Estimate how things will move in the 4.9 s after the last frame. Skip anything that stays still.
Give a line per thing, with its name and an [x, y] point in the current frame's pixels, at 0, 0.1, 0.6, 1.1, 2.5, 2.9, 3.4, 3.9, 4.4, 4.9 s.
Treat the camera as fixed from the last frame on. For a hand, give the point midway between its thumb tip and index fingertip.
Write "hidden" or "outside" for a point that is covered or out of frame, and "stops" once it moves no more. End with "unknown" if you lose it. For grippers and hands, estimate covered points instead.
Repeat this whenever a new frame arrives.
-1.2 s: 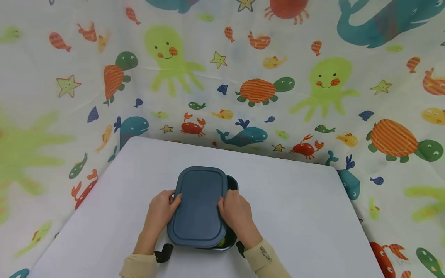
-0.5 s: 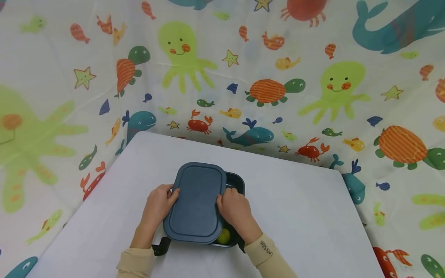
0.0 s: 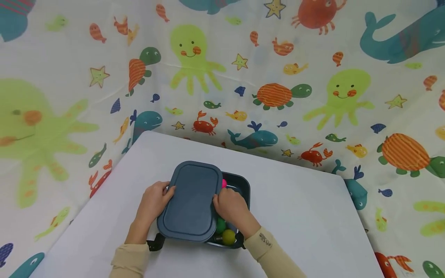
dark blue container lid: [191, 201] [190, 200] [174, 196] [165, 198] [166, 206] [167, 205] [169, 205] [168, 206] stops
left hand: [168, 188] [165, 187] [150, 184] [142, 186] [144, 193] [145, 193] [148, 193] [145, 196] [144, 197] [182, 192]
right hand: [214, 202] [212, 201] [196, 195] [187, 198] [184, 202] [202, 192] [223, 193] [231, 189] [229, 189] [224, 187]

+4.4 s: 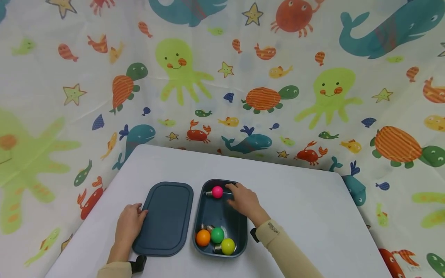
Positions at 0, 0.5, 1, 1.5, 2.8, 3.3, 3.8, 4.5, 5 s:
pink light bulb: [216, 192] [216, 192] [216, 192] [215, 193] [217, 197] [223, 193] [228, 187] [254, 185] [279, 197]
left hand: [138, 210] [175, 202] [196, 209] [197, 212] [196, 211] [197, 211] [197, 211] [197, 209] [197, 207]
right hand: [223, 195] [217, 194] [215, 192] [213, 193] [215, 198] [222, 194] [226, 189] [252, 189] [276, 201]

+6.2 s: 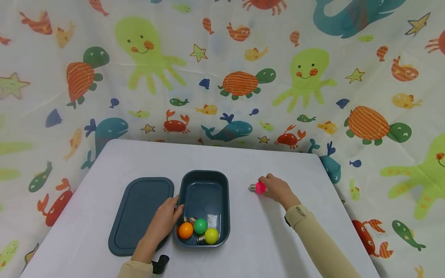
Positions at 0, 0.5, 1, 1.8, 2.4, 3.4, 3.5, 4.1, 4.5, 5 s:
right hand: [257, 190] [257, 190] [257, 188] [231, 182] [206, 193] [194, 221] [194, 223] [194, 229] stops

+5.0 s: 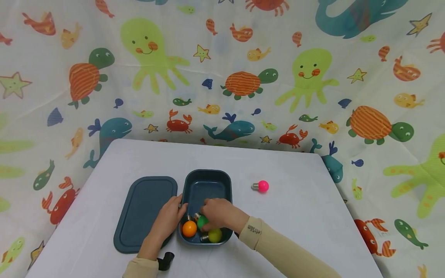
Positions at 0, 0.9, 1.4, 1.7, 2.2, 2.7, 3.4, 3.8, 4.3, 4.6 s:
green light bulb: [202, 222] [213, 195] [234, 185] [246, 183] [258, 200] stops
right hand: [198, 225] [209, 198] [231, 189] [243, 186] [256, 202] [255, 200] [255, 198] [253, 196] stops

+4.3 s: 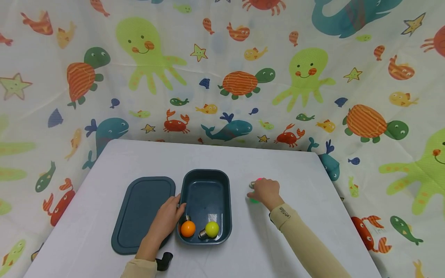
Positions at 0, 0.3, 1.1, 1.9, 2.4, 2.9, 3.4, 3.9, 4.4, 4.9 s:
right hand: [248, 192] [250, 194] [247, 192] [237, 184] [223, 187] [215, 196] [211, 209] [208, 225] [209, 229] [210, 231]

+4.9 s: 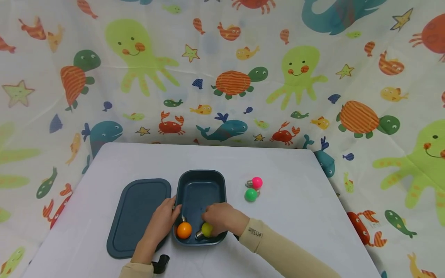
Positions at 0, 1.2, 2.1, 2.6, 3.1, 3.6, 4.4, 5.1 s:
yellow light bulb: [207, 230] [210, 211] [242, 191] [259, 203] [261, 206] stops
right hand: [205, 231] [210, 213] [241, 194] [257, 206] [260, 209] [259, 210] [260, 209] [257, 201]

